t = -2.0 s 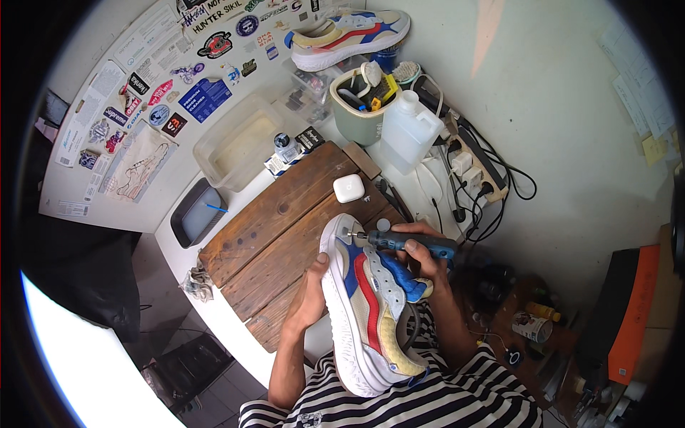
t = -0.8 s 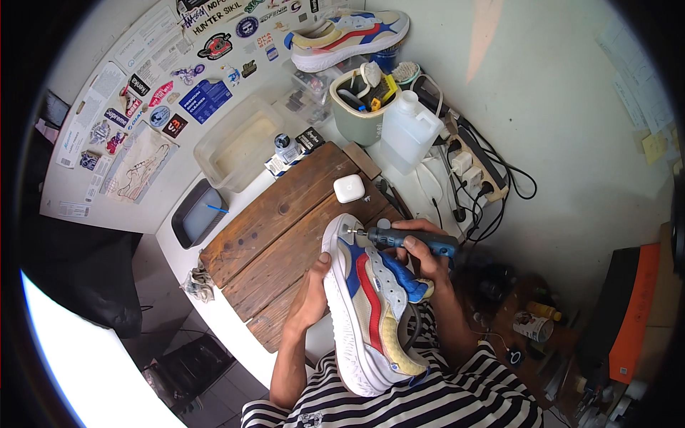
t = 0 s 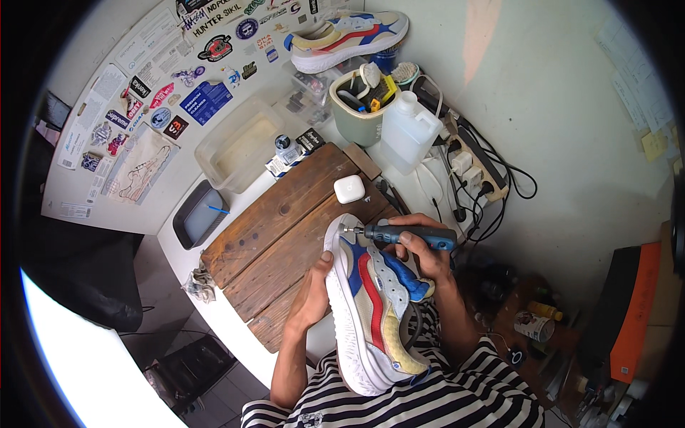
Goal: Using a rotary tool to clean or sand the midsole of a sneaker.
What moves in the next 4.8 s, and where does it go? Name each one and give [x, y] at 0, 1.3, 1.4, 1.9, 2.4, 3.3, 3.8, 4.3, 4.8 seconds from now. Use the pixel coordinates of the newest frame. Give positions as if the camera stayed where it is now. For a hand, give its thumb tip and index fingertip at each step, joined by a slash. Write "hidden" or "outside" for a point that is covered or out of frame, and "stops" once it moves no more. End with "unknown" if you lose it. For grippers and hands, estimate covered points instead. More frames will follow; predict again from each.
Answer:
white, blue and red sneaker: [374, 305] [367, 285] stops
dark blue rotary tool: [410, 235] [417, 242] [417, 234] [418, 230] [417, 232] [420, 233] [420, 241] stops
left hand: [319, 253]/[352, 265] [328, 277]/[332, 236] [329, 276]/[333, 236] [331, 275]/[332, 230] [331, 276]/[329, 230] [327, 274]/[336, 239] stops
right hand: [400, 235]/[390, 223] [415, 249]/[399, 227] [415, 242]/[400, 219] [416, 235]/[401, 213] [415, 237]/[400, 217] [420, 237]/[403, 218] [422, 246]/[403, 227] [422, 245]/[403, 227] [418, 250]/[400, 231]

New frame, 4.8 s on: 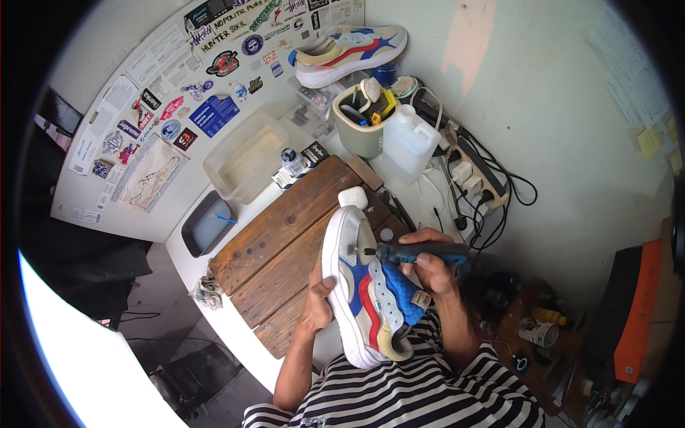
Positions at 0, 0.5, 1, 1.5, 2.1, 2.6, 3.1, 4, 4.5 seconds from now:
dark blue rotary tool: [420, 253] [422, 254] [421, 255] [421, 258] [428, 257] [432, 258] [432, 254] [431, 258] [429, 264]
left hand: [330, 282]/[337, 247] [330, 284]/[339, 250] [331, 283]/[338, 246] [331, 283]/[336, 243] [334, 294]/[342, 252] [342, 292]/[342, 244] [333, 281]/[341, 235] [330, 282]/[337, 238] [325, 283]/[335, 240]
right hand: [418, 258]/[401, 240] [424, 256]/[404, 239] [420, 260]/[403, 240] [419, 266]/[402, 242] [427, 267]/[417, 240] [428, 265]/[419, 239] [433, 265]/[423, 235] [429, 266]/[418, 241] [429, 270]/[416, 247]

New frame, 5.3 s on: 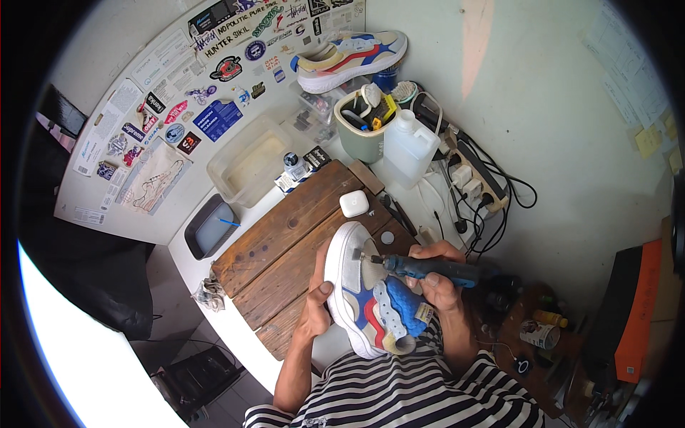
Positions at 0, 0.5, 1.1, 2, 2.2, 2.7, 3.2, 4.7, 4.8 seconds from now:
dark blue rotary tool: [428, 269] [428, 266] [422, 281] [440, 274] [427, 300] [407, 304] stops
left hand: [325, 286]/[334, 245] [325, 280]/[336, 245] [320, 278]/[336, 252] [310, 278]/[325, 287] [305, 273]/[333, 265] [302, 268]/[337, 252] stops
right hand: [426, 278]/[413, 252] [427, 273]/[415, 252] [417, 289]/[405, 270] [442, 289]/[431, 247] [415, 315]/[418, 274] [393, 316]/[400, 282] [389, 314]/[396, 284] [386, 313]/[389, 287] [388, 309]/[394, 281]

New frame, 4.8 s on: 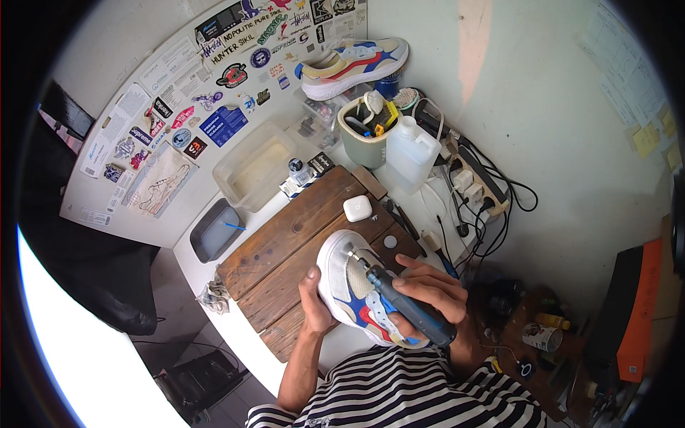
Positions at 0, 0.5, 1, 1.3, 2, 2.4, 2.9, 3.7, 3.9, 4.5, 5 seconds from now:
white, blue and red sneaker: [368, 295] [375, 298] [373, 297] [373, 297] [377, 299] [378, 299] [376, 299] [373, 301] [372, 306] [343, 270] [364, 263]
dark blue rotary tool: [406, 302] [423, 302] [410, 313] [416, 303] [433, 293] [432, 295] [422, 315] [420, 322] [450, 299] [426, 311] [404, 314]
left hand: [308, 268]/[343, 251] [314, 274]/[353, 259] [315, 274]/[348, 255] [312, 274]/[348, 256] [320, 276]/[355, 257] [322, 275]/[355, 255] [319, 275]/[356, 263] [314, 277]/[351, 255] [308, 278]/[353, 242] [255, 310]/[285, 235] [284, 298]/[315, 222]
right hand: [390, 311]/[396, 283] [406, 309]/[417, 275] [393, 323]/[401, 291] [402, 311]/[416, 282] [416, 303]/[430, 266] [414, 304]/[424, 268] [406, 325]/[414, 291] [408, 329]/[410, 300] [433, 315]/[444, 273] [402, 328]/[445, 291] [387, 323]/[418, 295]

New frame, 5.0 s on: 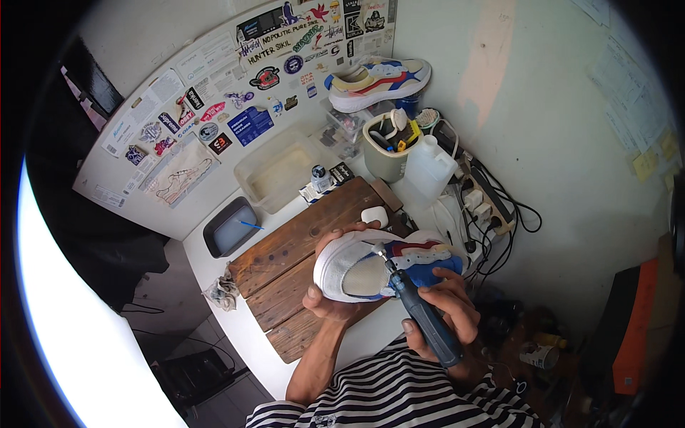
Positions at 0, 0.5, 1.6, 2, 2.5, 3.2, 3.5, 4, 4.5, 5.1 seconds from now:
white, blue and red sneaker: [385, 266] [396, 265] stops
dark blue rotary tool: [421, 314] [422, 315] [425, 316] [432, 313] [433, 311] [426, 311] [434, 302] [420, 320] [414, 323] [413, 321]
left hand: [306, 294]/[340, 226] [319, 293]/[355, 223] [323, 288]/[357, 224] [322, 288]/[358, 224] [325, 290]/[363, 225] [324, 291]/[364, 224] unknown
right hand: [404, 323]/[436, 295] [405, 323]/[427, 294] [409, 322]/[433, 294] [413, 323]/[436, 294] [414, 319]/[438, 290] [407, 316]/[426, 287] [415, 311]/[434, 281] [403, 328]/[427, 298] [396, 331]/[422, 303] [394, 328]/[420, 300]

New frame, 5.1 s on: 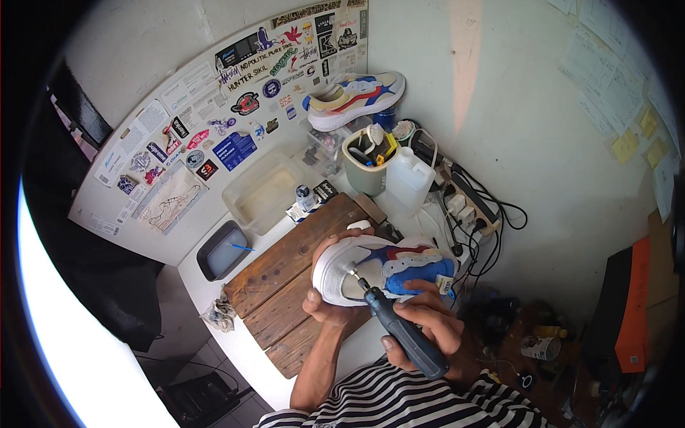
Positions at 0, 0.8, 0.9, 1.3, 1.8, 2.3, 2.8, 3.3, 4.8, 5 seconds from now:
white, blue and red sneaker: [382, 271] [381, 269] [381, 269] [380, 268] [376, 265] [377, 265] [375, 273] [348, 292] [360, 308] [360, 308]
dark blue rotary tool: [401, 327] [404, 325] [401, 320] [393, 325] [395, 328] [388, 331] [452, 281] [448, 279] [419, 268] [419, 268]
left hand: [312, 297]/[337, 234] [307, 290]/[335, 229] [307, 289]/[334, 228] [306, 285]/[331, 228] [301, 280]/[327, 226] [306, 277]/[329, 225] [294, 298]/[322, 235] [277, 236]/[326, 223] [349, 228]/[358, 235] [348, 229]/[357, 234]
right hand: [384, 336]/[406, 307] [383, 335]/[409, 305] [381, 332]/[406, 302] [374, 335]/[387, 310] [379, 336]/[393, 315] [371, 337]/[378, 315] [436, 296]/[457, 262] [445, 288]/[432, 260] [422, 268]/[405, 262] [423, 270]/[405, 263]

